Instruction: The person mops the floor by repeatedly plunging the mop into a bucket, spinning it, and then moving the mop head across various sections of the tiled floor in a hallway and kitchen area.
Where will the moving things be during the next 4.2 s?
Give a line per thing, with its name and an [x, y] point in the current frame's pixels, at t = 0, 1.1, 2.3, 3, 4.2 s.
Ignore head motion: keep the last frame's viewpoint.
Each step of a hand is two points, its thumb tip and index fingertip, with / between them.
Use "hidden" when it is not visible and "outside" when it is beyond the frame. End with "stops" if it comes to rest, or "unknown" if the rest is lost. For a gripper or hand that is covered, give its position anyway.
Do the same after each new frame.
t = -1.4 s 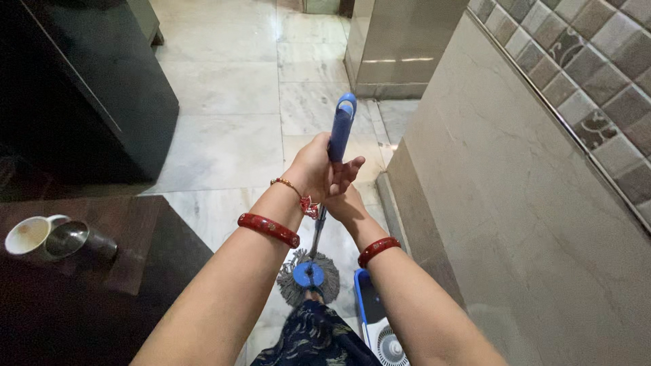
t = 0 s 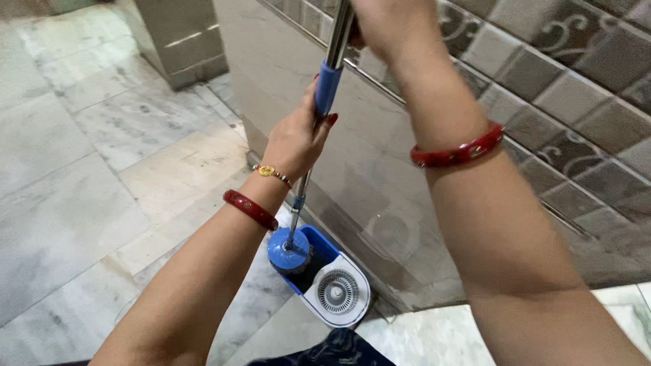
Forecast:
spin mop with steel pole and blue grip: [319, 120] [358, 162] [365, 185] [394, 201] [370, 200]
left hand: [332, 118]/[314, 75] [362, 178]/[355, 170] [362, 197]/[371, 168] [378, 220]/[392, 184] [369, 208]/[375, 171]
right hand: outside/[347, 11] [387, 109]/[397, 121] [375, 164]/[387, 166] [399, 195]/[407, 196] [379, 192]/[406, 193]

